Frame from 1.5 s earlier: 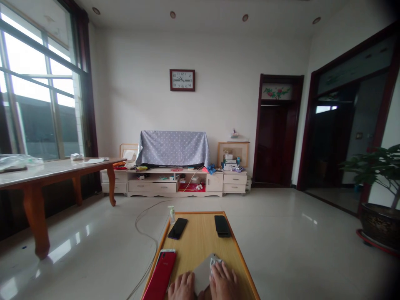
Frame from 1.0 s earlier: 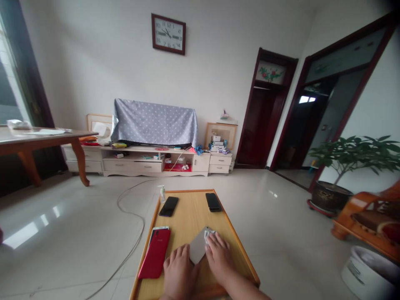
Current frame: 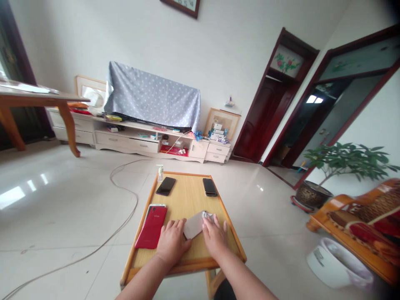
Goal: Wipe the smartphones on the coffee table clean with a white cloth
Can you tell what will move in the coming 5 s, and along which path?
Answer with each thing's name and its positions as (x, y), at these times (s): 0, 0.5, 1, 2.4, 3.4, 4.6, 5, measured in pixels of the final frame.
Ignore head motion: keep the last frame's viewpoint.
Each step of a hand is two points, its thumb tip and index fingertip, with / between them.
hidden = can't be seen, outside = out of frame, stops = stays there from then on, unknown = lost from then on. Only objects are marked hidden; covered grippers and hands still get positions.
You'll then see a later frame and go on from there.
small white cloth: (207, 217) (204, 217) (195, 224) (186, 227) (198, 212) (196, 230) (199, 231)
right hand: (204, 227)/(201, 218) (201, 226)/(198, 221) (193, 231)/(190, 224) (187, 232)/(181, 225) (198, 219)/(196, 212) (196, 239)/(192, 229) (200, 239)/(195, 230)

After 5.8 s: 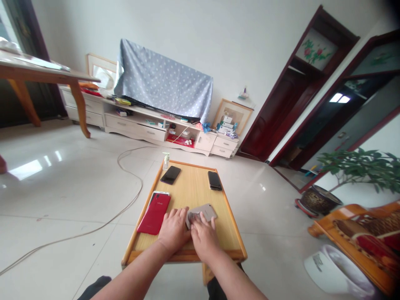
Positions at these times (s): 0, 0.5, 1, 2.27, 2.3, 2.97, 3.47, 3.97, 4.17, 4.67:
small white cloth: (195, 218) (195, 211) (205, 209) (208, 216) (211, 214) (215, 211) (217, 212) (218, 208) (211, 208) (212, 208)
left hand: (191, 226)/(189, 209) (190, 227)/(189, 208) (191, 227)/(189, 207) (190, 228)/(190, 209) (190, 228)/(190, 209) (194, 227)/(192, 216) (196, 220)/(192, 219) (195, 219)/(199, 214) (196, 219)/(199, 216) (196, 223)/(199, 219)
right hand: (196, 224)/(191, 216) (195, 216)/(189, 211) (203, 218)/(199, 211) (207, 226)/(202, 217) (210, 224)/(205, 215) (216, 210)/(214, 209) (217, 207)/(217, 209) (219, 201)/(219, 204) (208, 207)/(207, 207) (209, 207)/(208, 206)

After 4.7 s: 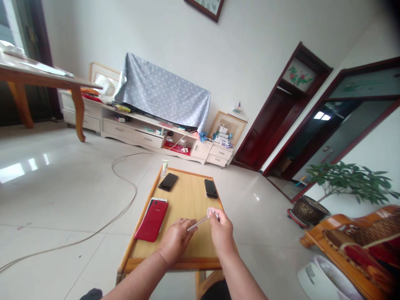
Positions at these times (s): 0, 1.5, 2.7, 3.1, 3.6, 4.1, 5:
small white cloth: (211, 213) (216, 225) (220, 226) (206, 230) (205, 224) (196, 220) (203, 215)
left hand: (195, 227)/(198, 225) (195, 218)/(196, 225) (194, 238)/(193, 216) (194, 238)/(194, 217) (191, 238)/(191, 213) (190, 232)/(191, 216) (199, 230)/(194, 218)
right hand: (209, 212)/(207, 212) (218, 218)/(214, 219) (220, 221)/(222, 221) (215, 222)/(214, 217) (209, 222)/(205, 222) (199, 229)/(195, 221) (205, 223)/(199, 214)

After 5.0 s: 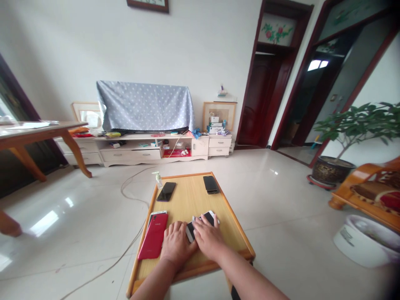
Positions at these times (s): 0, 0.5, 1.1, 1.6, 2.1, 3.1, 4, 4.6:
small white cloth: (196, 220) (201, 215) (205, 212) (203, 224) (200, 229) (211, 209) (207, 219) (196, 216)
right hand: (198, 228)/(193, 220) (200, 224)/(198, 217) (200, 223)/(199, 215) (203, 234)/(200, 224) (201, 235)/(197, 227) (207, 217)/(207, 211) (204, 228)/(202, 220) (197, 226)/(191, 220)

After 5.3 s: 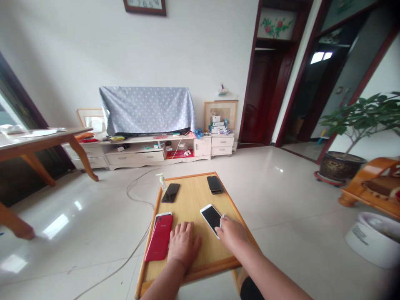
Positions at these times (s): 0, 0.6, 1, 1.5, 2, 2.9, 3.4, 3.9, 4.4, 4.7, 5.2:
white smartphone with silver back: (212, 219) (201, 226) (203, 225) (207, 220) (206, 223) (205, 223) (209, 218) (204, 225) (205, 224) stops
small white cloth: (223, 221) (210, 233) (207, 224) (204, 222) (211, 218) (212, 212) (201, 218) (205, 215) (211, 212) (219, 206) (219, 210)
right hand: (219, 228)/(221, 227) (212, 228)/(209, 227) (213, 220)/(209, 224) (206, 234)/(202, 223) (210, 228)/(207, 219) (209, 225)/(209, 215) (202, 228)/(200, 218) (209, 214)/(206, 211) (215, 208)/(214, 213) (224, 203)/(222, 205) (223, 213)/(222, 215)

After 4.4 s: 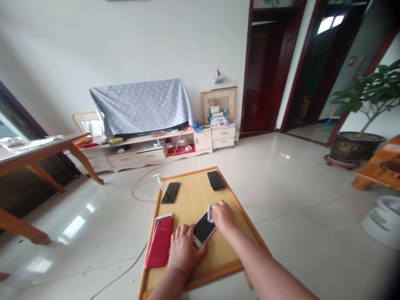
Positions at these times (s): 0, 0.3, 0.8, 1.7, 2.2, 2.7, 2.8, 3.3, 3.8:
small white cloth: (211, 213) (219, 205) (220, 211) (202, 233) (214, 217) (217, 215) (215, 216) (209, 222) hidden
right hand: (215, 208)/(214, 214) (225, 202)/(222, 205) (224, 213)/(223, 216) (207, 230)/(206, 234) (216, 218)/(214, 221) (218, 224)/(212, 218) (215, 229)/(211, 219) (210, 233)/(206, 222) (202, 232)/(195, 223)

